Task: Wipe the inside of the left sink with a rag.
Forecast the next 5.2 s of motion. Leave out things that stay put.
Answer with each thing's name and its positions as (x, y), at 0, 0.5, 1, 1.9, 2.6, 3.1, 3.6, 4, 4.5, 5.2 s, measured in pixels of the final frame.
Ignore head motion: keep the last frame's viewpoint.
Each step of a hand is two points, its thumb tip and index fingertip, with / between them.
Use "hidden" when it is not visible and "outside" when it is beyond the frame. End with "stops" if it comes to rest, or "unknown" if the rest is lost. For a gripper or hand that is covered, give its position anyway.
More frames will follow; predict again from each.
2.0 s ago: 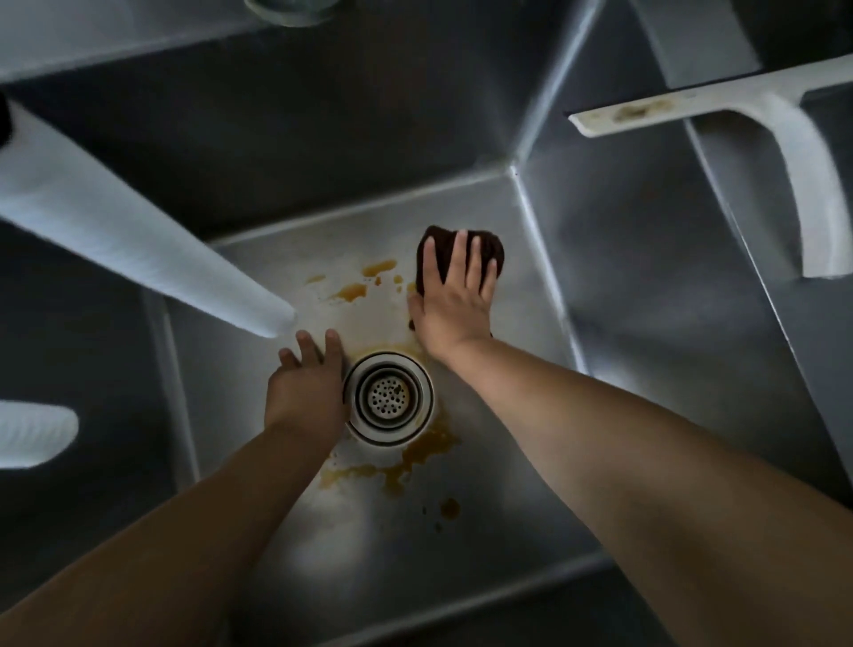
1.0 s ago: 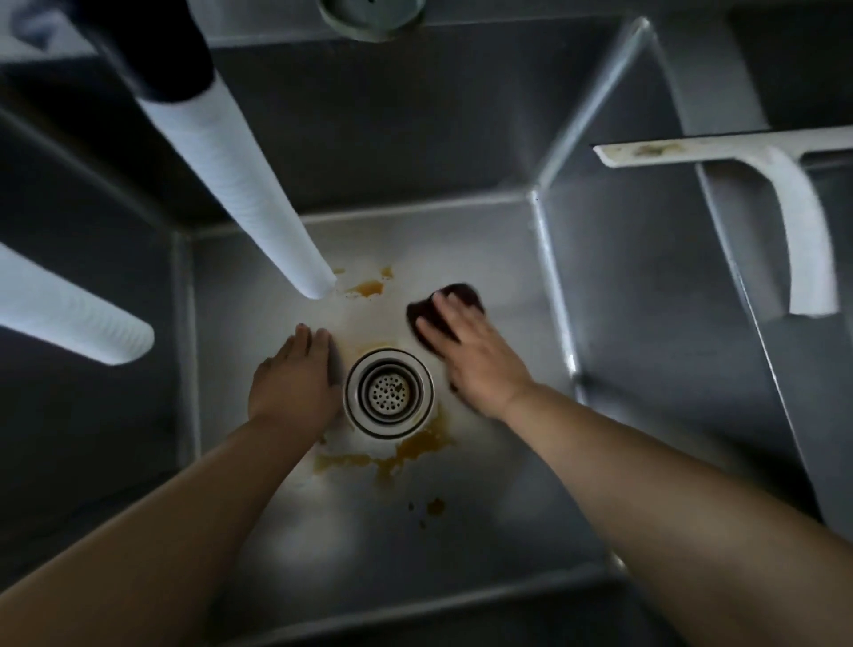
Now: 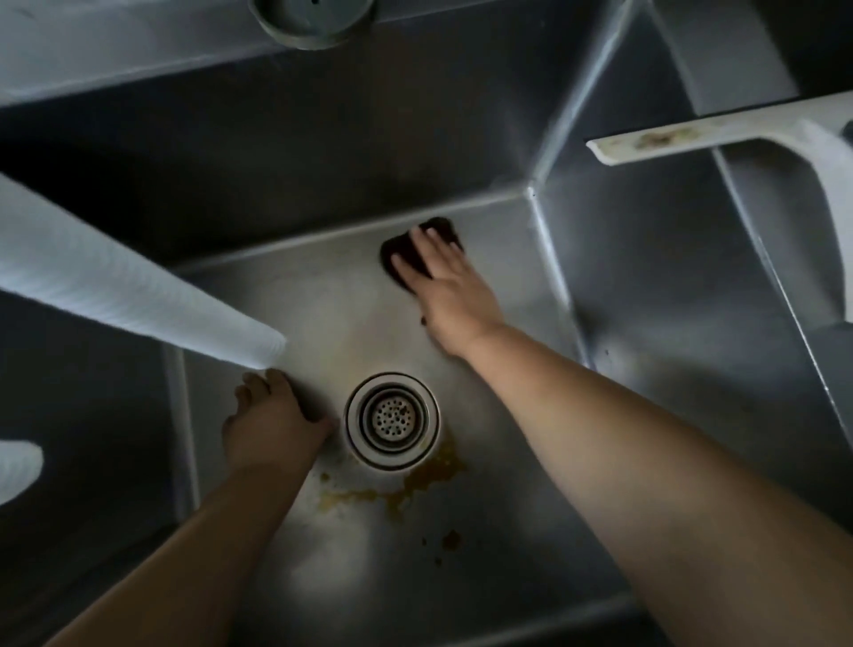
dark brown rag: (421, 255) (473, 219) (412, 232) (332, 256) (189, 369) (325, 310) (360, 318) (204, 516) (295, 438) (421, 453)
left hand: (334, 419)/(273, 379) (335, 416)/(279, 378) (312, 415)/(273, 377) outside/(4, 518) outside outside outside outside outside outside
right hand: (430, 302)/(394, 247) (442, 253)/(453, 200) (415, 255)/(394, 218) (328, 294)/(331, 243) (186, 401)/(155, 372) (347, 347)/(316, 308) (365, 358)/(345, 306) (224, 563)/(191, 542) (318, 480)/(275, 431) (453, 498)/(409, 452)

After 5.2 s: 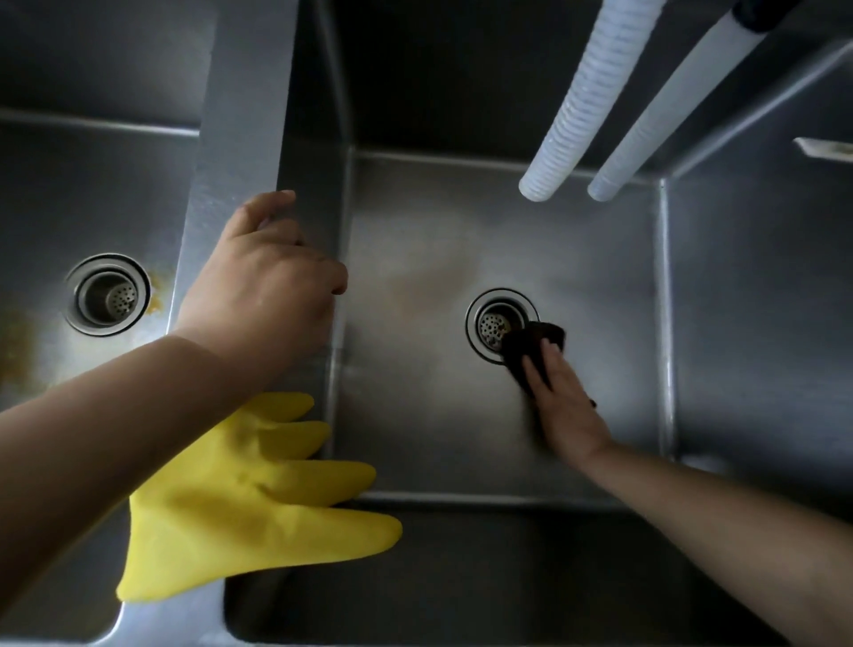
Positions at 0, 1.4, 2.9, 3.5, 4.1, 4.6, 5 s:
dark brown rag: (533, 352) (543, 390) (564, 432) (416, 448) (622, 470) (583, 497) (412, 506)
left hand: (317, 285)/(326, 289) (346, 305)/(350, 290) (376, 328)/(380, 309) (372, 317)/(381, 305) (477, 331)/(483, 321) (418, 342)/(428, 325) (408, 346)/(417, 330)
right hand: (547, 393)/(528, 347) (513, 443)/(528, 389) (569, 455)/(546, 423) (384, 481)/(356, 472) (612, 480)/(600, 481) (602, 493)/(566, 505) (411, 488)/(387, 500)

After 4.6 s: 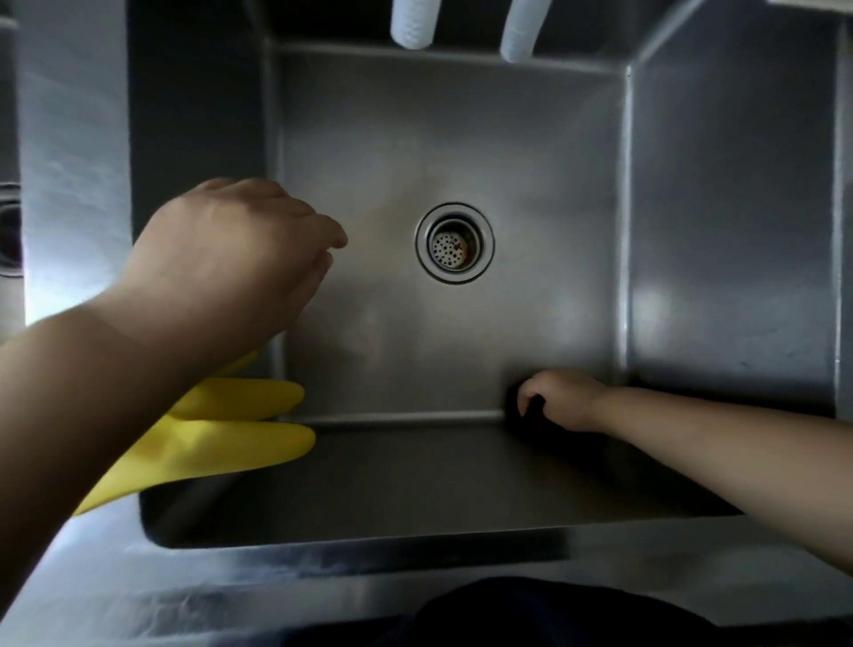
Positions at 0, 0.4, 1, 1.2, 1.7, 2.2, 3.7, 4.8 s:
dark brown rag: (530, 407) (362, 425) (509, 417) (546, 371) (461, 228) (464, 236) (475, 226) (468, 226)
left hand: (319, 247)/(335, 230) (309, 253)/(323, 237) (406, 254)/(414, 237) (416, 270)/(418, 249) (422, 293)/(443, 247) (426, 286)/(449, 242) (445, 304)/(459, 254) (432, 305)/(452, 255)
right hand: (548, 402)/(515, 416) (360, 409)/(336, 422) (521, 433)/(505, 418) (556, 380)/(537, 369) (462, 258)/(444, 221) (452, 270)/(443, 250) (456, 255)/(450, 233) (459, 260)/(446, 249)

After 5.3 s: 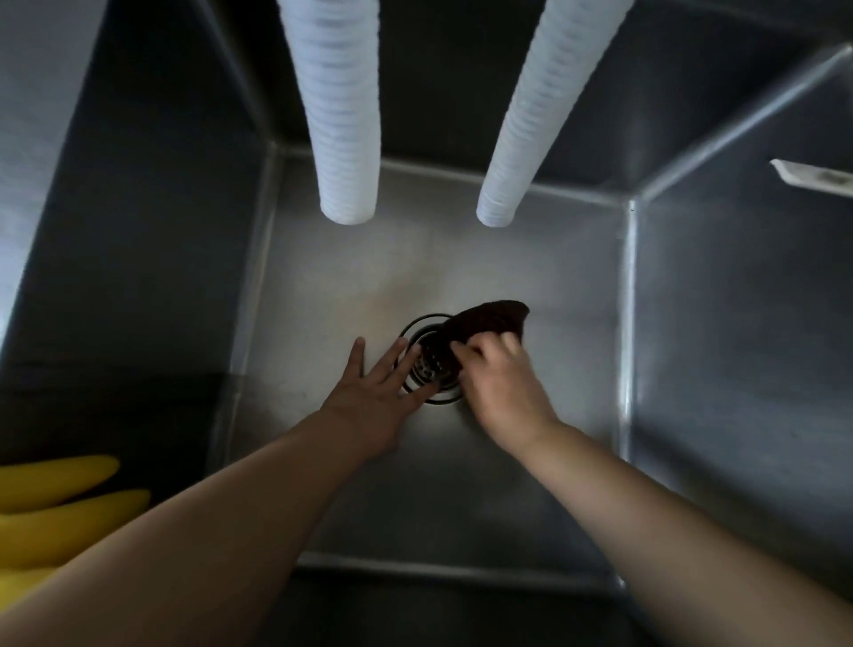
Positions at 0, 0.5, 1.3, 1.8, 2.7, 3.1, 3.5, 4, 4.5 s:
dark brown rag: (480, 331) (469, 332) (537, 347) (455, 290) (446, 226) (591, 243) (584, 382) (531, 233) (498, 385)
left hand: (399, 425)/(439, 372) (396, 431)/(431, 374) (398, 434)/(412, 339) (401, 435)/(404, 336) stops
right hand: (468, 367)/(458, 335) (434, 384)/(429, 351) (497, 378)/(508, 337) (443, 338)/(425, 296) (449, 253)/(432, 213) (569, 265)/(582, 231) (553, 418)/(572, 379) (505, 268)/(504, 230) (494, 434)/(482, 388)

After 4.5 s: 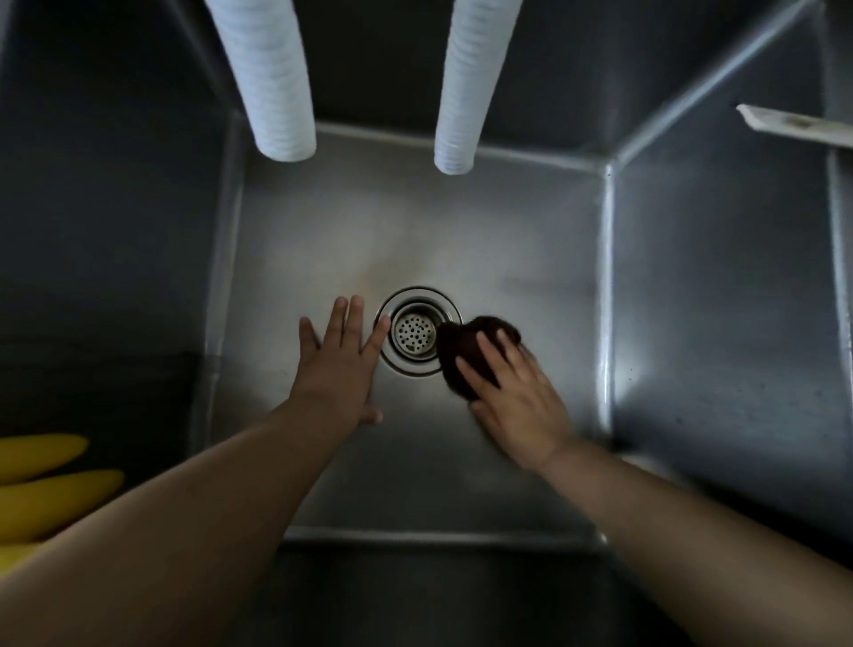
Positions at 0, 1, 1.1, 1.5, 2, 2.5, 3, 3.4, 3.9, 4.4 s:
dark brown rag: (478, 355) (351, 393) (335, 351) (373, 204) (283, 342) (299, 150) (258, 272) (277, 482) (344, 400) (454, 379)
left hand: (381, 411)/(382, 308) (227, 221)/(230, 204) (202, 202)/(208, 190) (110, 121)/(156, 107) (122, 122)/(180, 114) (114, 123)/(171, 119) (121, 119)/(179, 114) (120, 130)/(162, 118) (150, 188)/(184, 173) (291, 286)/(325, 269)
right hand: (476, 403)/(462, 359) (367, 449)/(339, 407) (344, 397)/(318, 358) (364, 237)/(353, 186) (298, 392)/(263, 361) (288, 185)/(269, 139) (267, 322)/(232, 283) (318, 523)/(276, 514) (368, 448)/(325, 429) (495, 435)/(449, 389)

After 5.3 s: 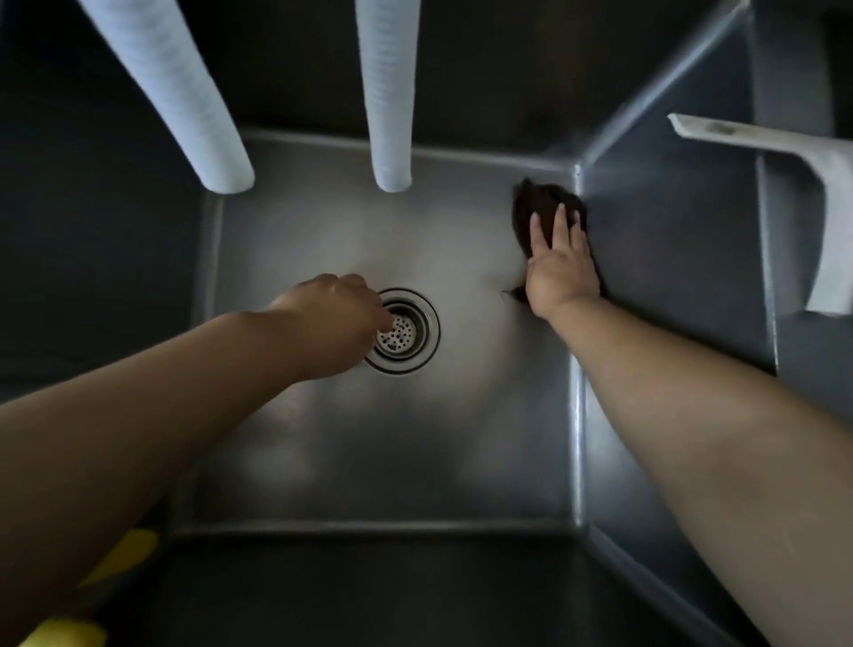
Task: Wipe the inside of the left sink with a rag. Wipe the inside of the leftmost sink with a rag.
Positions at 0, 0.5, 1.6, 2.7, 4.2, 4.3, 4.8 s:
dark brown rag: (548, 223) (554, 423) (357, 605) hidden outside outside (57, 272)
left hand: (374, 327)/(396, 318) (292, 365)/(330, 332) outside unknown
right hand: (533, 269)/(538, 212) (531, 439)/(528, 420) outside/(320, 570) unknown

